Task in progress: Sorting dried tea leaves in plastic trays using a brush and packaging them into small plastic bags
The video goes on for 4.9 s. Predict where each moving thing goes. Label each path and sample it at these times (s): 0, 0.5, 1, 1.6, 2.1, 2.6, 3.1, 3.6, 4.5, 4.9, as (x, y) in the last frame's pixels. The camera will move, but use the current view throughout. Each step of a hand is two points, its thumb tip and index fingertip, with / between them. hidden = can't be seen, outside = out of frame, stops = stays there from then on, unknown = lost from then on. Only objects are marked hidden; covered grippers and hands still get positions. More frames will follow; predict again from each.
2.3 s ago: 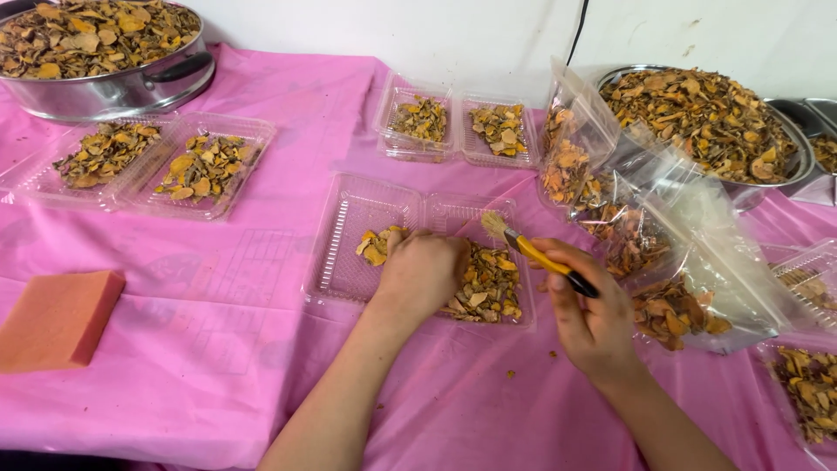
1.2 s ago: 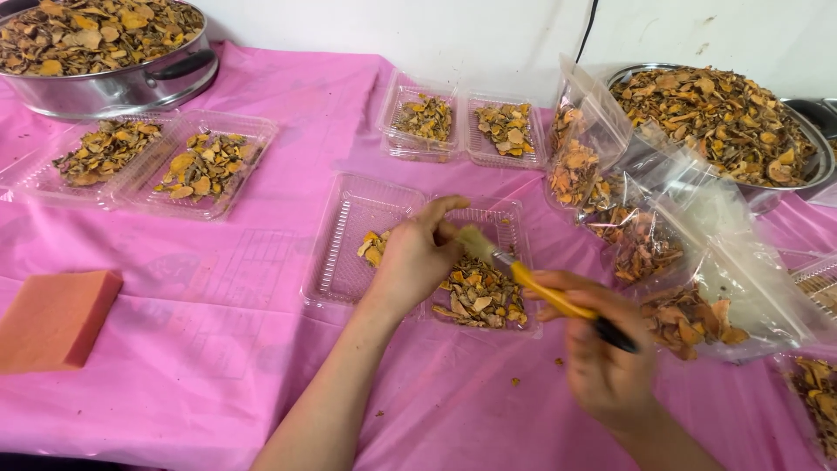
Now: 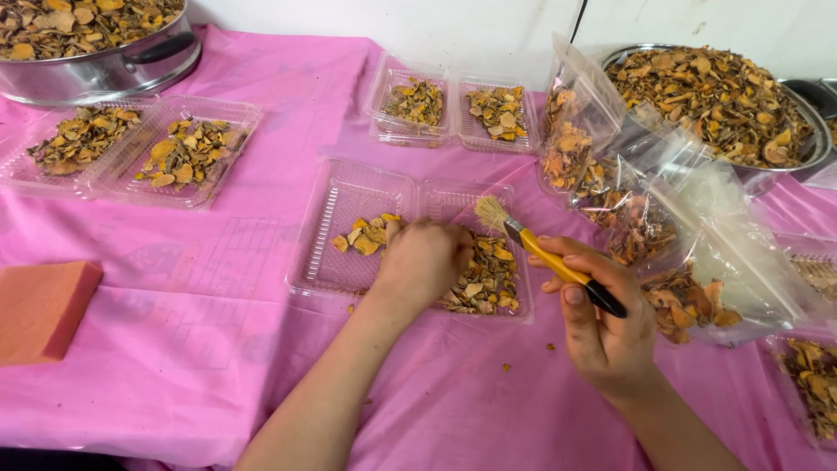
yellow and black handled brush: (548, 256) (531, 269) (549, 262) (536, 262) (534, 266) (531, 283) (535, 275) (521, 281) (536, 280) (530, 282)
left hand: (453, 248)/(454, 266) (442, 234)/(452, 237) (441, 220)/(455, 218) (402, 244)/(409, 231) (438, 249)/(426, 264) (443, 225)/(441, 239) (429, 260)/(429, 239) (443, 240)/(447, 240) (382, 246)/(385, 240) (441, 275)/(442, 286)
right hand: (573, 290)/(566, 260) (559, 298)/(558, 278) (561, 292)/(556, 268) (549, 296)/(548, 272) (549, 302)/(546, 277) (549, 326)/(542, 298) (547, 303)/(547, 281) (543, 307)/(536, 282) (551, 309)/(548, 288) (547, 313)/(545, 289)

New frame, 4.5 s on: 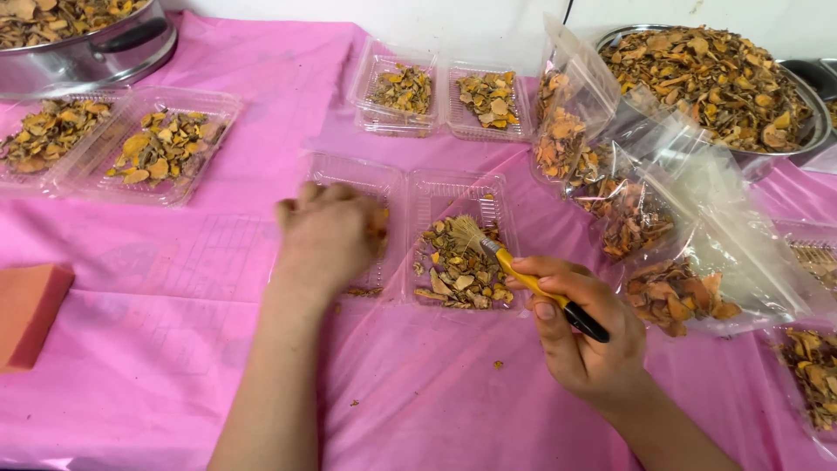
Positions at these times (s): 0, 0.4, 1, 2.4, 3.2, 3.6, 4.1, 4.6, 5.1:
yellow and black handled brush: (527, 277) (521, 279) (536, 279) (547, 257) (545, 252) (542, 255) (545, 261) (534, 266) (535, 268)
left hand: (370, 243)/(373, 237) (432, 271)/(433, 283) (435, 239)/(440, 246) (443, 267)/(454, 263) (373, 220)/(375, 215) (449, 244)/(454, 243) (451, 219)/(457, 215) (396, 239)/(389, 238) (453, 275)/(447, 275)
right hand: (543, 307)/(540, 285) (539, 311)/(536, 286) (555, 321)/(552, 290) (553, 290)/(555, 268) (547, 275)/(548, 261) (546, 280)/(544, 266) (562, 301)/(559, 274) (547, 295)/(549, 273) (549, 295)/(551, 273)

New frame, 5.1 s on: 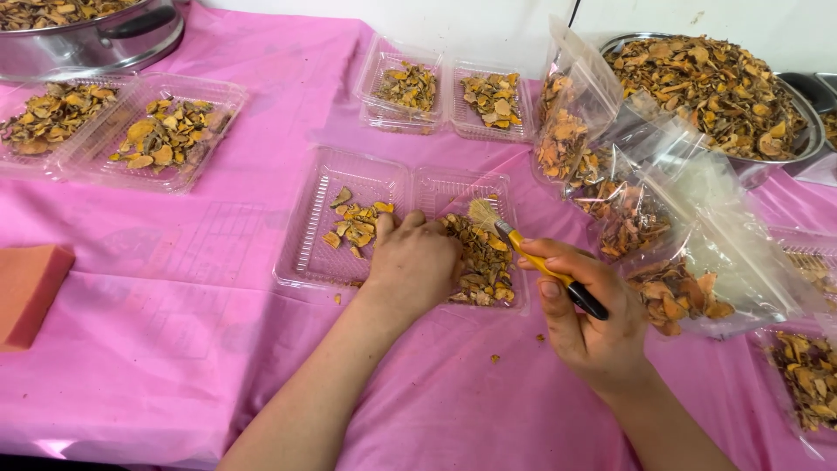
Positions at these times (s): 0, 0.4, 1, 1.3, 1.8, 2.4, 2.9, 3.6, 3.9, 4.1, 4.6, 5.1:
yellow and black handled brush: (536, 259) (510, 273) (546, 256) (533, 259) (536, 260) (527, 268) (540, 258) (548, 259) (550, 257) (559, 252) (525, 265) (537, 261)
left hand: (451, 268)/(445, 268) (444, 205)/(451, 221) (447, 204)/(449, 217) (376, 180)/(375, 183) (433, 259)/(435, 269) (449, 212)/(456, 201) (445, 268)/(431, 252) (453, 242)/(449, 246) (445, 235)/(460, 218) (437, 226)/(451, 216) (440, 221)/(457, 200) (370, 197)/(379, 189)
right hand: (549, 286)/(551, 265) (536, 304)/(530, 282) (563, 298)/(559, 270) (552, 283)/(546, 260) (556, 285)/(552, 262) (555, 298)/(548, 279) (558, 281)/(554, 259) (571, 285)/(568, 263) (571, 285)/(570, 263) (593, 289)/(593, 262) (552, 289)/(546, 267) (553, 285)/(550, 265)

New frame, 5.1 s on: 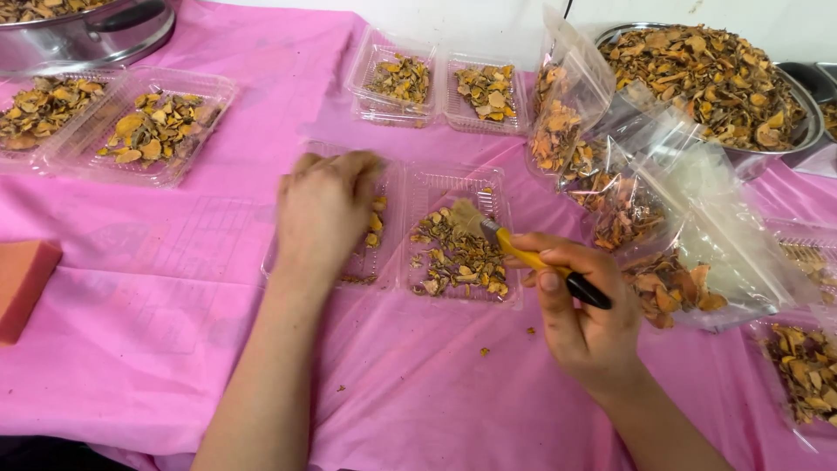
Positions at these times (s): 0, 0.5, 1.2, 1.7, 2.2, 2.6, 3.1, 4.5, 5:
yellow and black handled brush: (528, 254) (524, 256) (539, 265) (514, 266) (529, 259) (529, 259) (526, 258) (535, 243) (531, 244)
left hand: (363, 190)/(372, 182) (445, 273)/(441, 281) (431, 208)/(442, 192) (433, 204)/(448, 193) (380, 175)/(390, 166) (408, 240)/(407, 242) (428, 215)/(410, 229) (444, 254)/(439, 251) (451, 254)/(446, 257)
right hand: (545, 278)/(541, 258) (541, 281)/(538, 261) (564, 305)/(559, 276) (539, 293)/(531, 271) (542, 288)/(540, 269) (540, 286)/(542, 266) (538, 282)/(539, 265) (542, 253)/(540, 244) (547, 253)/(541, 242)

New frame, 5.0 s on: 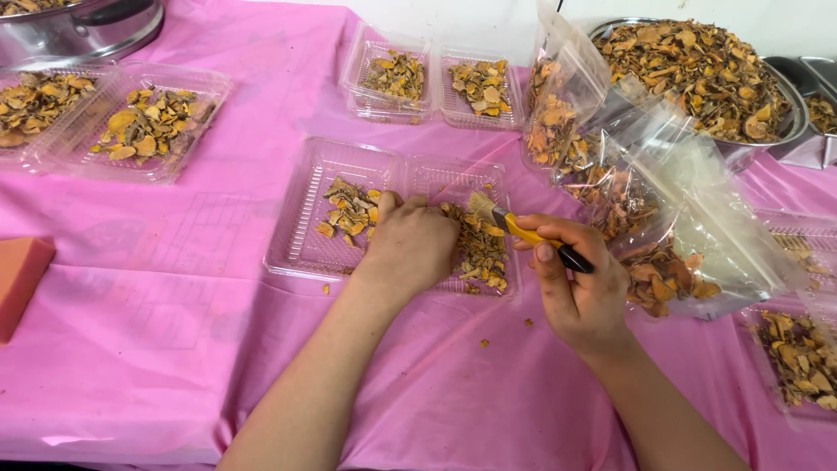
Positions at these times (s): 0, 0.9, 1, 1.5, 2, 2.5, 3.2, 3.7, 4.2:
yellow and black handled brush: (528, 233) (534, 237) (544, 225) (529, 225) (545, 232) (513, 244) (529, 229) (532, 240) (508, 249)
left hand: (447, 246)/(442, 250) (401, 175)/(403, 175) (379, 180)/(375, 181) (451, 227)/(446, 225) (445, 209)/(446, 214) (427, 174)/(436, 168) (347, 182)/(351, 165) (436, 212)/(434, 210) (442, 185)/(450, 180)
right hand: (545, 241)/(538, 231) (550, 257)/(547, 239) (555, 245)/(553, 229) (551, 233)/(541, 221) (573, 258)/(563, 236) (527, 263)/(527, 246) (543, 241)/(538, 228) (546, 269)/(541, 248) (520, 267)/(519, 255)

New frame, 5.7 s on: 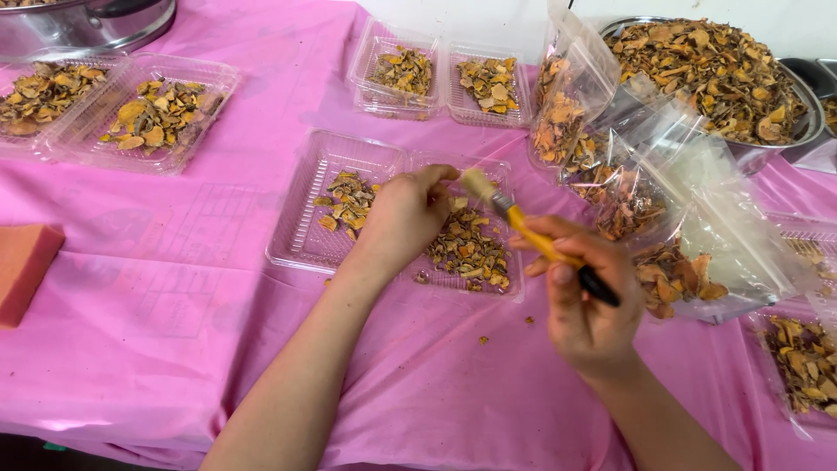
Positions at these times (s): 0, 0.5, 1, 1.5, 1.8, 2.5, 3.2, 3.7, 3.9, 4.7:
yellow and black handled brush: (538, 237) (522, 251) (543, 238) (534, 251) (521, 250) (536, 239) (542, 237) (506, 246) (537, 243) (532, 235)
dried yellow slice: hidden (444, 180) (458, 193) (446, 173) (437, 157) hidden hidden hidden hidden hidden
left hand: (446, 197)/(458, 180) (439, 185)/(454, 174) (459, 201)/(470, 202) (451, 184)/(465, 169) (428, 169)/(447, 150) (444, 228)/(441, 238) (444, 199)/(454, 195) (438, 189)/(449, 179) (437, 178)/(446, 176) (348, 178)/(349, 173)
right hand: (555, 265)/(547, 247) (544, 266)/(538, 251) (578, 262)/(567, 244) (577, 265)/(559, 245) (555, 260)/(543, 243) (568, 266)/(561, 241) (563, 264)/(558, 243) (531, 277)/(528, 256) (558, 279)/(552, 253) (546, 263)/(547, 241)

